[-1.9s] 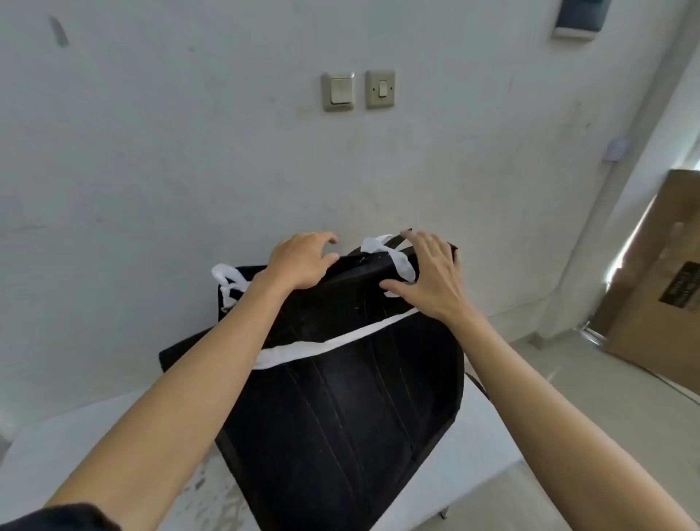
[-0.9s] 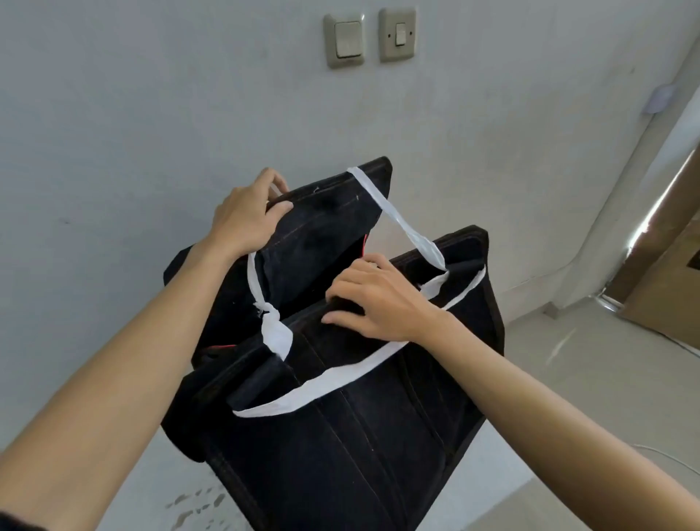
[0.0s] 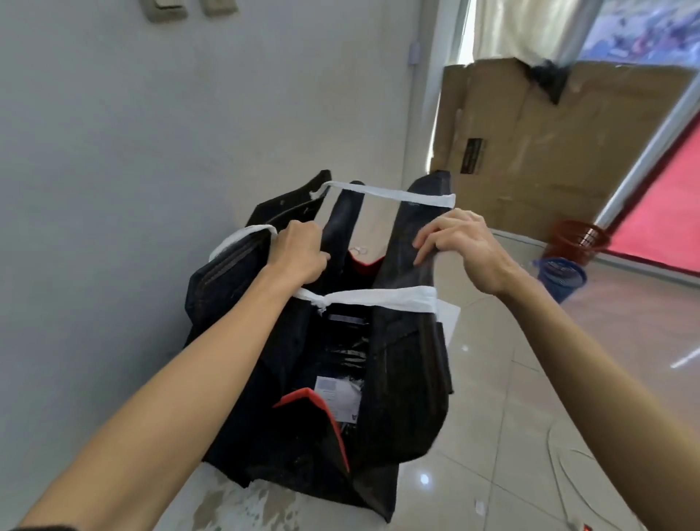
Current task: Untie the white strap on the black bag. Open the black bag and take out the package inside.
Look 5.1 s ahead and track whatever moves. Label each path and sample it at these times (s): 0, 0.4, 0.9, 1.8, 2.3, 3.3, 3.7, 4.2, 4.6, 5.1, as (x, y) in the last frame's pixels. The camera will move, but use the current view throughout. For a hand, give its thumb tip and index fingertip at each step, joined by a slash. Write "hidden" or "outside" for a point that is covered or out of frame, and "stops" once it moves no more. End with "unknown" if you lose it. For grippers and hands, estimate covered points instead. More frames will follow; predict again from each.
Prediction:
black fabric bag with white straps: (323, 350) (318, 348) (297, 336) (323, 241) (294, 277) (327, 201) (280, 302) (254, 391) (251, 432) (264, 391)
left hand: (330, 254)/(312, 248) (334, 235)/(322, 245) (364, 280)/(317, 203) (353, 142)/(326, 140) (305, 170)/(285, 172) (181, 63)/(143, 104) (102, 255)/(145, 284) (101, 341)/(94, 364) (132, 332)/(113, 345) (170, 344)/(120, 346)
right hand: (438, 226)/(416, 257) (412, 221)/(427, 220) (390, 241)/(403, 236) (404, 97)/(413, 115) (407, 221)/(425, 235) (399, 50)/(420, 68) (308, 155)/(332, 167) (191, 260)/(223, 249) (151, 310)/(166, 325) (293, 257)/(298, 274)

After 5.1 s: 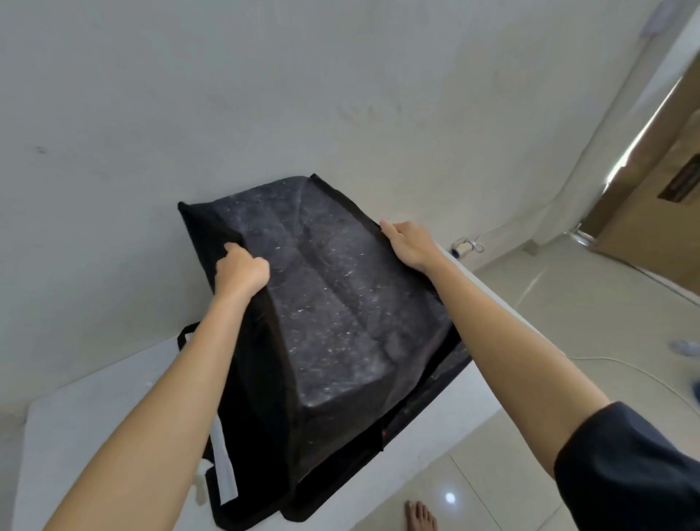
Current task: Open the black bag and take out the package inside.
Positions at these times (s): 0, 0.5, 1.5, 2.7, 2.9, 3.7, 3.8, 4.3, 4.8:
black fabric bag with white straps: (312, 334) (343, 322) (265, 379) (158, 310) (153, 285) (197, 311) (198, 305) (227, 271) (206, 224)
left hand: (255, 259)/(223, 245) (270, 238)/(242, 243) (150, 315)/(142, 311) outside outside (169, 123)/(124, 135) (162, 141)/(135, 146) (128, 76)/(130, 71) outside
right hand: (385, 223)/(385, 243) (390, 251)/(414, 256) (272, 267)/(279, 262) (161, 57)/(160, 53) (177, 34)/(182, 32) (228, 182)/(186, 179) (256, 144)/(229, 133) (364, 59)/(386, 68) outside

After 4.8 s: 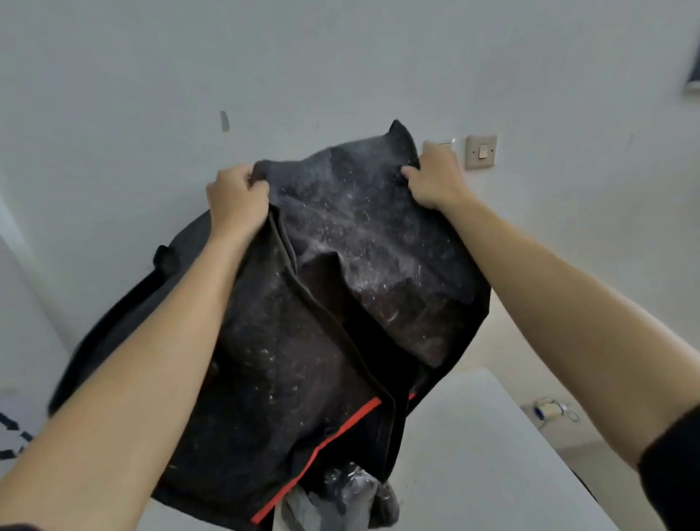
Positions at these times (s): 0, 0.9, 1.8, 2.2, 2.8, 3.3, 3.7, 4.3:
black fabric bag with white straps: (295, 323) (267, 378) (246, 277) (229, 294) (201, 355) (153, 432) (120, 472) (80, 506)
left hand: (256, 187)/(253, 198) (260, 262)/(268, 259) (199, 117)/(208, 106) (199, 151)/(213, 144) (189, 232)/(190, 234) (47, 374)/(56, 385) (23, 451)/(35, 455) (24, 494)/outside
right hand: (403, 167)/(418, 177) (363, 241)/(371, 252) (351, 75)/(349, 93) (338, 114)/(335, 137) (308, 278)/(322, 241) (135, 364)/(163, 329) (83, 406)/(86, 387) outside/(25, 507)

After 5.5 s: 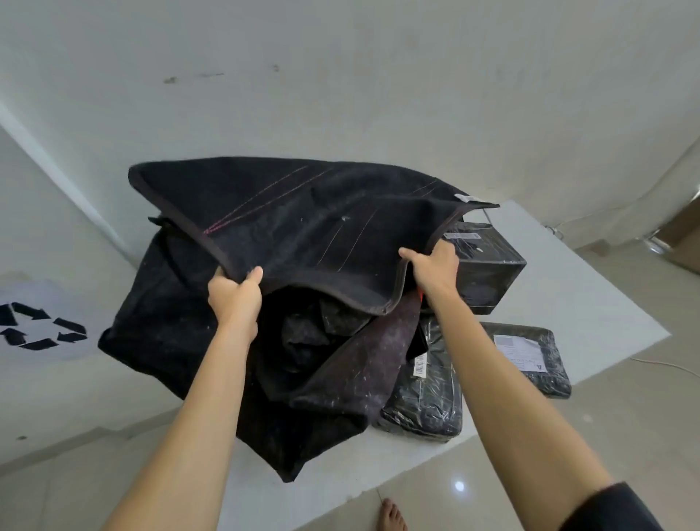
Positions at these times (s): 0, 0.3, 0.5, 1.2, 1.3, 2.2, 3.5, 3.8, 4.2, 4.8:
black fabric bag with white straps: (290, 296) (302, 327) (301, 320) (295, 300) (294, 300) (326, 304) (328, 323) (322, 321) (300, 316) (249, 291)
left hand: (259, 276)/(240, 269) (258, 326)/(201, 335) (293, 265)/(260, 228) (371, 315)/(377, 291) (365, 301)/(372, 287) (418, 243)/(393, 257) (346, 294)/(347, 259) (381, 321)/(351, 278) (299, 279)/(305, 242) (172, 271)/(169, 265)
right hand: (399, 257)/(411, 252) (385, 291)/(407, 285) (393, 281)/(403, 287) (381, 369)/(397, 357) (365, 365)/(384, 349) (368, 312)/(419, 293) (418, 251)/(431, 239) (416, 252)/(406, 229) (346, 176)/(352, 177) (280, 180)/(292, 166)

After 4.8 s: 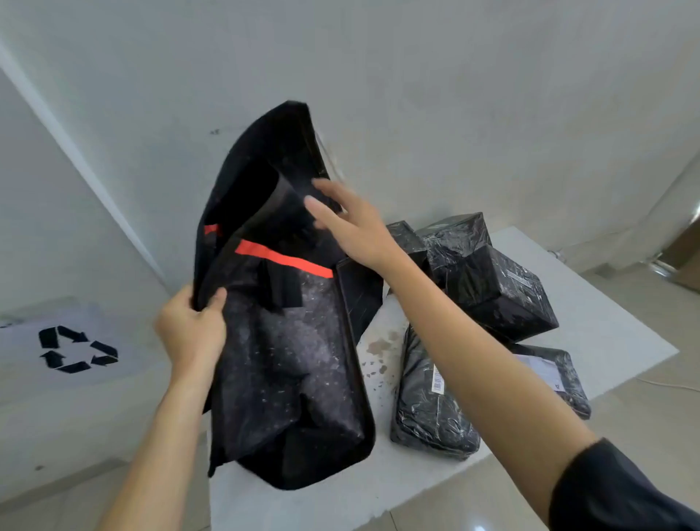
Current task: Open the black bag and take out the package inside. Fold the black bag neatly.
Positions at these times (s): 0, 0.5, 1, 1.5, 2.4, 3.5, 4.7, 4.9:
black fabric bag with white straps: (284, 307) (303, 285) (316, 270) (315, 275) (315, 306) (319, 249) (351, 311) (338, 315)
black wrapped box with barcode: (405, 243) (405, 243) (385, 246) (444, 246) (445, 263) stops
left hand: (220, 289)/(217, 285) (268, 244)/(257, 226) (299, 238)/(291, 214) (286, 247)/(277, 226) (306, 253)/(287, 248) (236, 202)/(217, 209) (294, 264)/(252, 266) (257, 325)/(232, 305)
right hand: (315, 211)/(322, 199) (404, 259)/(406, 248) (411, 257)/(381, 228) (458, 260)/(452, 213) (363, 293)/(376, 286) (322, 104)/(320, 111) (262, 394)/(259, 331) (294, 367)/(298, 328)

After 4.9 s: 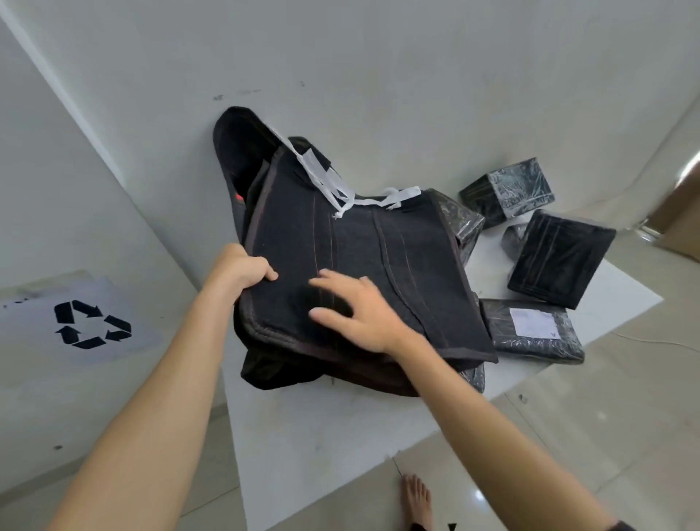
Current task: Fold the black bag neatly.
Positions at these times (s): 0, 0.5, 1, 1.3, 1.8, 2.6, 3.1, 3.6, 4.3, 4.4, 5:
black fabric bag with white straps: (350, 268) (340, 233) (340, 271) (314, 333) (312, 349) (305, 331) (311, 331) (317, 327) (318, 316) stops
long black package with barcode: (471, 374) (471, 374) (471, 374) (471, 374) (471, 374) (459, 320) (473, 309) stops
left hand: (275, 278)/(248, 263) (307, 171)/(303, 180) (258, 296)/(281, 313) (230, 357)/(229, 368) (246, 381)/(205, 377) (364, 347)/(362, 322) (365, 332)/(370, 323) (362, 321)/(365, 318) (338, 314)/(325, 297) (337, 310)/(326, 294) (367, 306)/(344, 278)
right hand: (314, 310)/(314, 278) (394, 220)/(398, 205) (298, 282)/(300, 249) (278, 363)/(288, 323) (289, 341)/(295, 314) (439, 335)/(438, 309) (410, 344)/(414, 341) (423, 318)/(419, 317) (430, 308)/(425, 304) (426, 311)/(422, 309) (408, 308)/(411, 309)

